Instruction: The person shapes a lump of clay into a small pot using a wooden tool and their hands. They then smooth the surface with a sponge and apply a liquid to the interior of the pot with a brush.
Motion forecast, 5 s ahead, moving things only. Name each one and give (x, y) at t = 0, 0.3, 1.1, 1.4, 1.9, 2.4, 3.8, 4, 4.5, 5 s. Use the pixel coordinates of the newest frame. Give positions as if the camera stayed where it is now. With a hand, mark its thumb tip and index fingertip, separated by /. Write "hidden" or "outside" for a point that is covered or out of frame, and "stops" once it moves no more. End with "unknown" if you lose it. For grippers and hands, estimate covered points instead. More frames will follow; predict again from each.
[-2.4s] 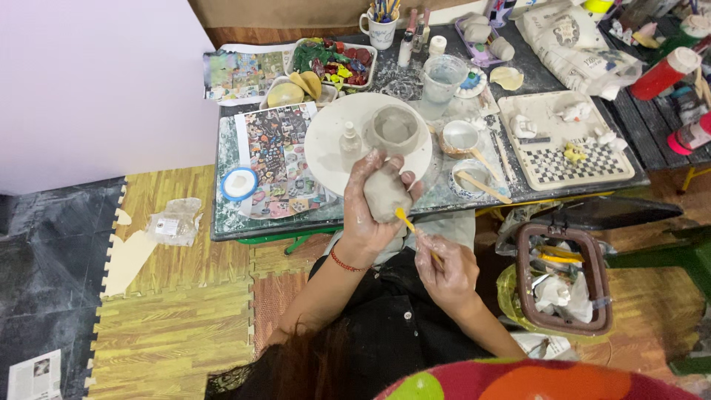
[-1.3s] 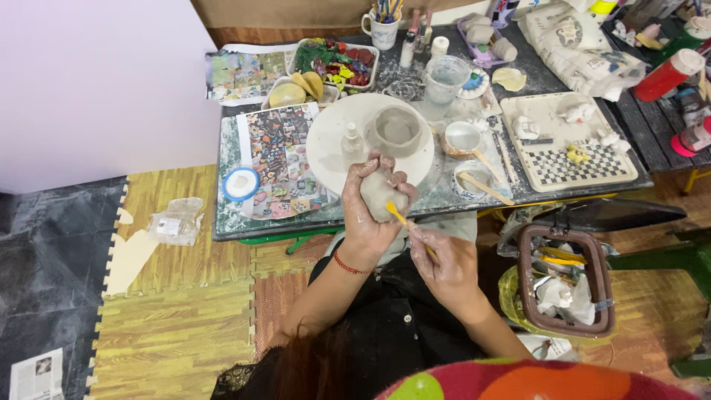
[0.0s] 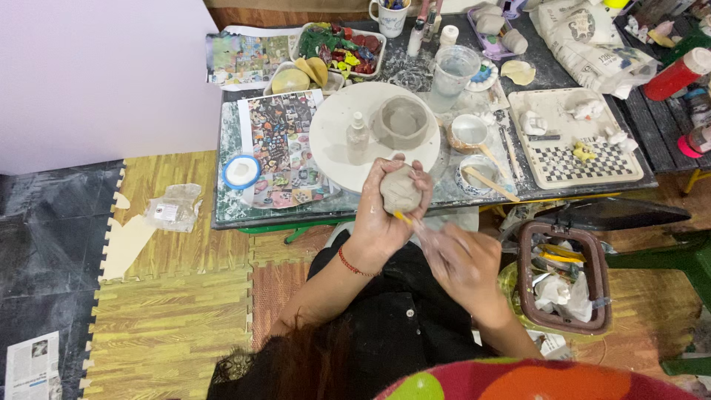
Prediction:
gray clay lump: (400, 190) (397, 190) (380, 192) (379, 192) (380, 187) (383, 186) (384, 186) (387, 190) (384, 190) (383, 194)
yellow sculpting tool: (421, 232) (434, 228) (428, 224) (426, 214) (421, 224) (415, 217) (421, 220) (423, 216) (429, 221) (430, 229)
left hand: (396, 165)/(400, 157) (394, 161)/(406, 163) (374, 163)/(383, 165) (374, 162)/(386, 163) (371, 160)/(375, 164) (375, 161)/(379, 165) (377, 161)/(379, 165) (384, 164)/(383, 167) (379, 164)/(378, 165) (378, 167)/(376, 166)
right hand: (426, 240)/(430, 236) (438, 231)/(437, 227) (427, 227)/(441, 224) (425, 216)/(434, 210) (422, 227)/(431, 225) (420, 223)/(425, 220) (425, 223)/(433, 223) (423, 218)/(430, 217) (430, 225)/(437, 223) (432, 231)/(439, 229)

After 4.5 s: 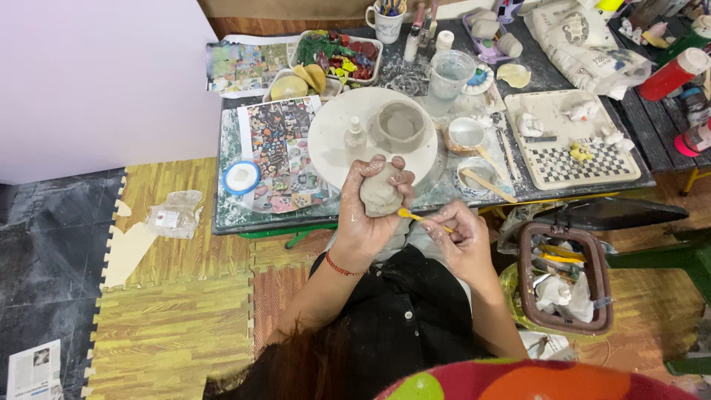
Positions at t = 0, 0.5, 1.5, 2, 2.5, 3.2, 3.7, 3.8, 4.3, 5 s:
gray clay lump: (381, 190) (380, 194) (407, 239) (393, 247) (397, 246) (397, 242) (394, 236) stops
yellow sculpting tool: (427, 221) (428, 229) (490, 237) (475, 260) (439, 260) (434, 259) (445, 262) (427, 255) stops
left hand: (376, 164)/(375, 165) (375, 168)/(373, 167) (439, 242)/(408, 206) (427, 236)/(366, 247) (437, 240)/(387, 245) (383, 269)/(396, 231) (409, 251)/(385, 217) (429, 249)/(385, 227) (429, 250)/(396, 214) (429, 232)/(380, 220)
right hand: (428, 225)/(435, 223) (430, 230)/(437, 229) (490, 245)/(502, 234) (483, 261)/(487, 255) (441, 266)/(457, 264) (440, 280)/(450, 266) (451, 271)/(462, 263) (435, 266)/(444, 258) (437, 262)/(445, 257) (435, 273)/(450, 274)

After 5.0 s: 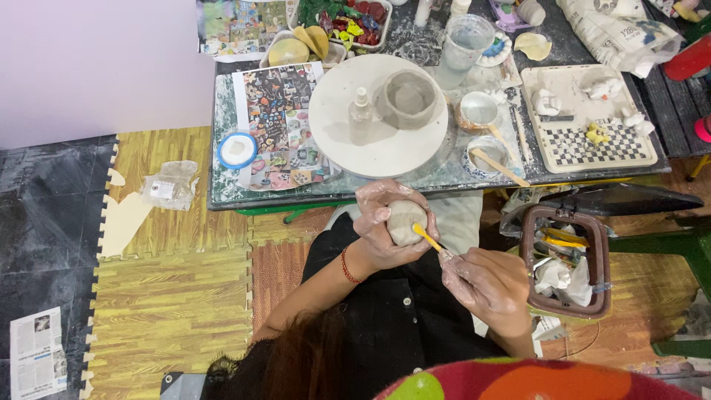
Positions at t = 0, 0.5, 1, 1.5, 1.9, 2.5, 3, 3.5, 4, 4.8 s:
gray clay lump: (405, 222) (407, 217) (373, 208) (351, 199) (366, 198) (382, 200) (374, 204) (394, 200) (454, 215) (461, 212)
yellow sculpting tool: (439, 248) (456, 259) (404, 170) (381, 132) stops
left hand: (438, 220)/(388, 208) (440, 216)/(385, 176) (365, 188)/(366, 152) (339, 184)/(335, 150) (340, 187)/(359, 117) (374, 214)/(376, 119) (321, 151)/(336, 84) (334, 187)/(342, 124) (386, 163)/(439, 144) (400, 174)/(446, 160)
right hand: (441, 263)/(457, 265) (470, 269)/(478, 262) (406, 178)/(410, 173) (387, 152)/(389, 132) (402, 194)/(395, 139) (397, 219)/(392, 147) (387, 241)/(397, 158) (442, 219)/(411, 192) (475, 224)/(453, 204) (456, 219)/(467, 197)

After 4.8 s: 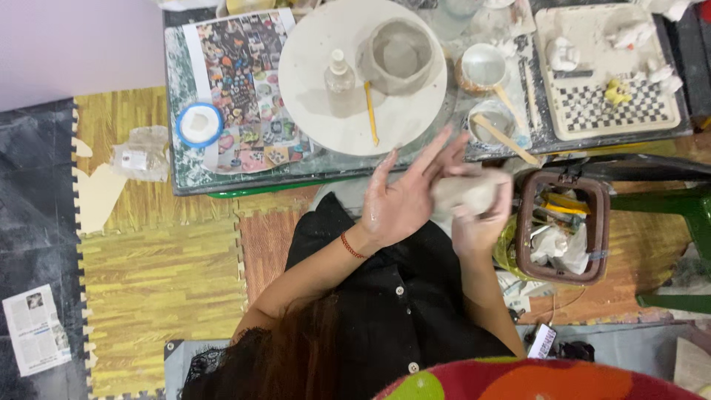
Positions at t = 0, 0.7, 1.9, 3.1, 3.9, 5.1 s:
gray clay lump: (467, 194) (428, 218) (400, 231) (425, 221) (443, 254) (463, 248)
left hand: (393, 151)/(451, 128) (413, 164)/(456, 133) (376, 158)/(424, 118) (432, 221)/(445, 151) (388, 157)/(446, 133) (432, 251)/(488, 172)
right hand: (460, 206)/(475, 174) (408, 219)/(427, 215) (400, 238)/(403, 235) (443, 242)/(449, 196) (422, 265)/(438, 243) (468, 243)/(551, 200)

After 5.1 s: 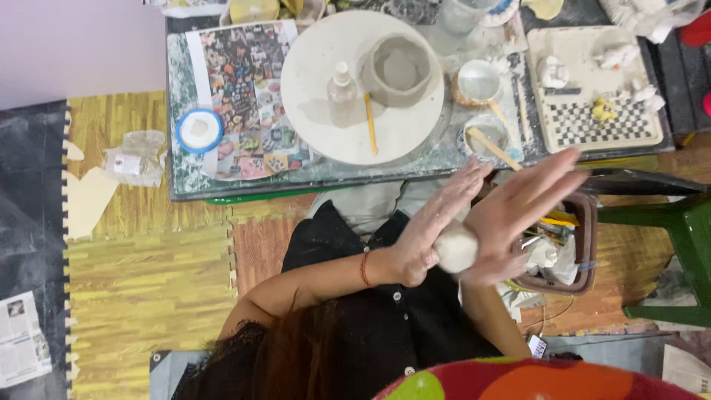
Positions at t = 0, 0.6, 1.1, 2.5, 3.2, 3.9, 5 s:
gray clay lump: (454, 247) (448, 231) (484, 227) (424, 203) (446, 202) (404, 192) (451, 218)
left hand: (425, 249)/(476, 174) (424, 222)/(472, 156) (449, 259)/(491, 176) (404, 146)/(447, 89) (423, 176)/(445, 117) (386, 151)/(409, 189) (462, 241)/(468, 170)
right hand: (459, 242)/(535, 200) (488, 234)/(547, 169) (626, 234)/(638, 135) (452, 215)/(475, 138) (503, 171)/(542, 109) (419, 214)/(448, 151) (461, 220)/(468, 186)

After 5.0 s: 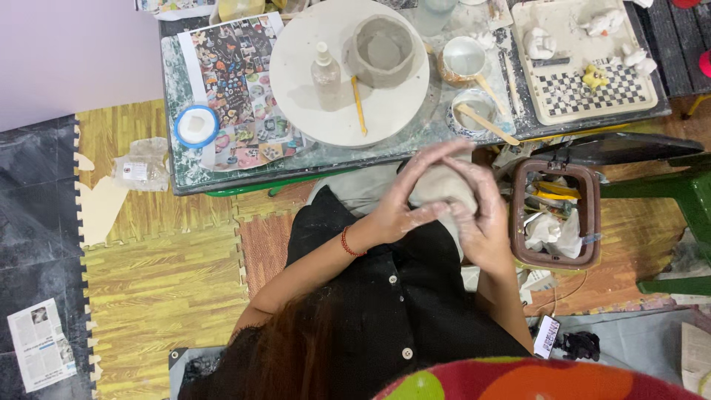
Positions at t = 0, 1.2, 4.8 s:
gray clay lump: (442, 196) (432, 210) hidden
left hand: (451, 214)/(454, 146) (419, 194)/(421, 188) outside
right hand: (453, 197)/(458, 164) (421, 219)/(443, 192) unknown

